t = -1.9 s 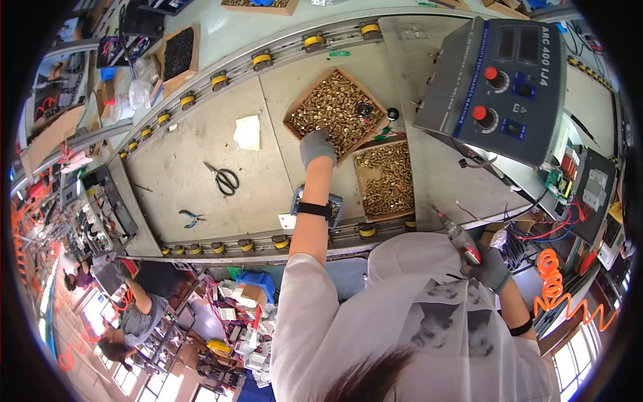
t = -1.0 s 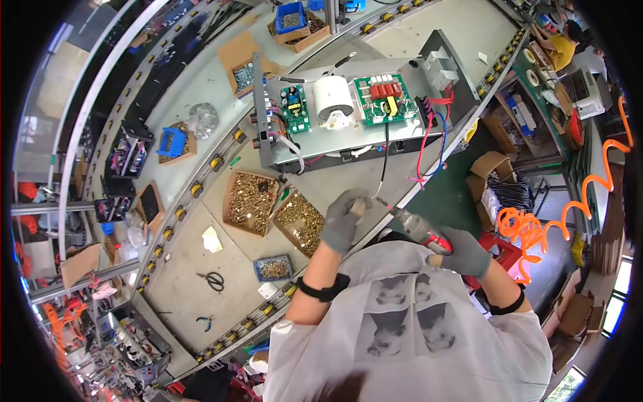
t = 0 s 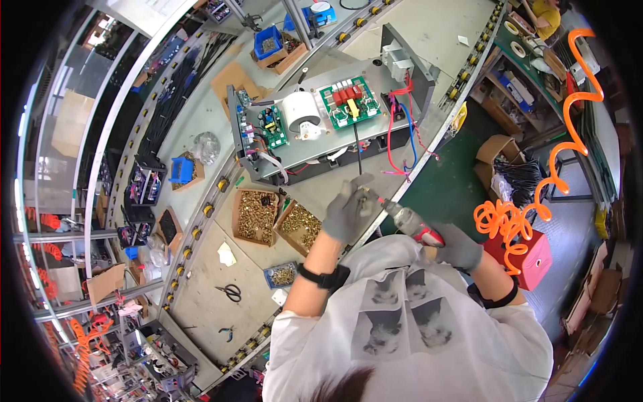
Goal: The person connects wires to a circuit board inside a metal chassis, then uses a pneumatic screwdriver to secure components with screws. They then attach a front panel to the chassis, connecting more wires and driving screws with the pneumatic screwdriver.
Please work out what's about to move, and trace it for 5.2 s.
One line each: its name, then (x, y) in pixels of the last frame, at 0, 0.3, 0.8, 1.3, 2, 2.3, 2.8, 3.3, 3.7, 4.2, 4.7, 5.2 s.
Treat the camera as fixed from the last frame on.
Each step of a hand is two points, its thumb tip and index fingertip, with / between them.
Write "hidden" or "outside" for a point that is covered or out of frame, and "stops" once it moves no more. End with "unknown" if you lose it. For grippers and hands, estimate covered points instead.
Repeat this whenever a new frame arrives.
red and grey pneumatic screwdriver: (418, 229) (452, 217) (427, 223) (382, 229) (361, 213) (340, 184) (336, 183) (327, 188) (323, 183) (369, 202) (391, 229) (395, 228)
orange coiled air hose: (505, 221) (517, 241) (500, 239) (463, 225) (427, 213) (404, 190) (394, 186) (370, 183) (363, 177) (431, 197) (463, 217) (478, 199)
red wire: (390, 141) (388, 139) (358, 148) (357, 151) (349, 136) (346, 114) (356, 110) stops
brass screw: (371, 195) (422, 165) (387, 180) (328, 192) (317, 166) (307, 134) hidden hidden hidden hidden hidden hidden
left hand: (356, 186)/(371, 187) (407, 171)/(406, 171) (335, 194)/(341, 191) (321, 188)/(320, 182) (312, 174)/(317, 172) (304, 135)/(313, 135) (311, 123)/(292, 103) (322, 123)/(299, 96) (324, 118)/(300, 96) (304, 188)/(303, 177) (327, 191)/(339, 190) (339, 199)/(349, 200)
right hand: (422, 254)/(426, 236) (448, 242)/(448, 232) (429, 248)/(433, 239) (383, 259)/(398, 239) (362, 234)/(368, 231) (335, 194)/(340, 194) (329, 188)/(333, 192) (320, 179)/(321, 188) (313, 173)/(317, 183) (363, 216)/(372, 213) (390, 255)/(399, 232) (395, 251)/(401, 235)

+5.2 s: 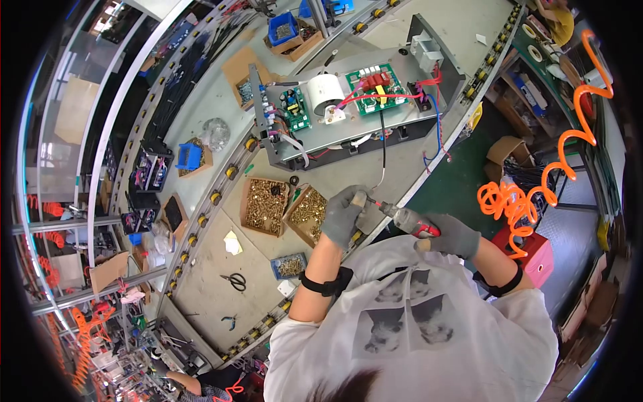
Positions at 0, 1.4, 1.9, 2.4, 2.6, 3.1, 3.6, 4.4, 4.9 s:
red and grey pneumatic screwdriver: (417, 224) outside (363, 21) (349, 44) (348, 45) (347, 43) (348, 40) (328, 50) (320, 46)
orange coiled air hose: (506, 201) outside outside outside outside outside outside outside outside
blue wire: (439, 128) outside (407, 25) (400, 47) (397, 47) (396, 52) (397, 62) (346, 68) (345, 67)
brass screw: (369, 199) outside (329, 46) (330, 76) (329, 77) (328, 76) (330, 75) hidden hidden
left hand: (361, 191)/(370, 193) (367, 8)/(350, 4) (363, 71)/(363, 68) (357, 84)/(345, 79) (356, 83)/(344, 76) (353, 76)/(342, 73) (354, 78)/(341, 71) (370, 73)/(352, 65) (379, 57)/(357, 57)
right hand: (416, 248)/(422, 232) outside/(398, 0) (381, 22)/(363, 22) (366, 39)/(347, 39) (363, 40)/(347, 41) (362, 39)/(345, 38) (362, 35)/(343, 36) (337, 45)/(319, 45) (326, 43)/(307, 43)

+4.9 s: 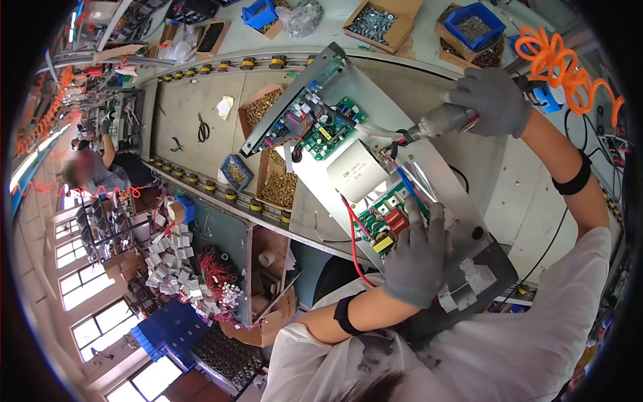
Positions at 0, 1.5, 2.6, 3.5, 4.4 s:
red and grey pneumatic screwdriver: (454, 118) (403, 92) (465, 246) (234, 297) (288, 349)
orange coiled air hose: (558, 62) hidden (595, 301) (225, 362) outside
blue wire: (412, 191) (417, 261) stops
left hand: (440, 235)/(433, 204) (365, 178)/(322, 141) (320, 221)/(298, 177) (273, 202)/(282, 192) (273, 175)/(275, 168)
right hand: (466, 124)/(451, 98) (422, 89)/(399, 76) (472, 270)/(471, 232) (226, 316)/(247, 307) (271, 345)/(294, 343)

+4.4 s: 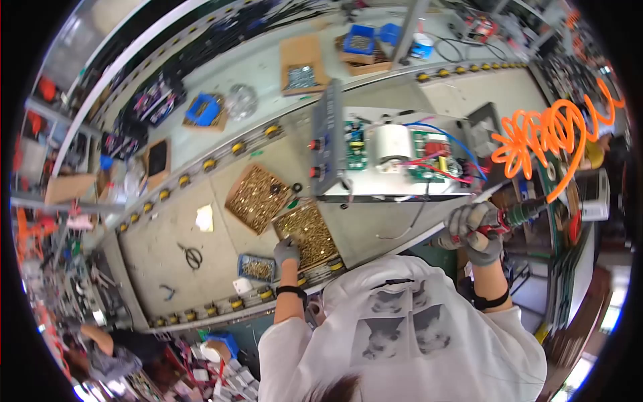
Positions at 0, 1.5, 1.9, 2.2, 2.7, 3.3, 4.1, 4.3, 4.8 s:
red and grey pneumatic screwdriver: (480, 227) (537, 229) (535, 223) (531, 219) (526, 201) (519, 159) (479, 128) (467, 128) (461, 124)
orange coiled air hose: (537, 136) (602, 205) (603, 202) (595, 190) (591, 174) (589, 183) (536, 86) (543, 102) (526, 70)
left hand: (294, 243)/(290, 238) (442, 229)/(446, 219) (441, 226)/(442, 215) (441, 224)/(441, 214) (437, 176)/(426, 160) (414, 161)/(425, 148) (408, 158)/(415, 152) (404, 159)/(407, 155) (405, 162)/(403, 156)
right hand: (472, 243)/(475, 227) (552, 233)/(551, 216) (552, 225)/(548, 211) (548, 221)/(543, 208) (542, 198)/(537, 181) (511, 152)/(515, 140) (464, 125)/(464, 114) (443, 132)/(447, 115) (437, 131)/(442, 112)

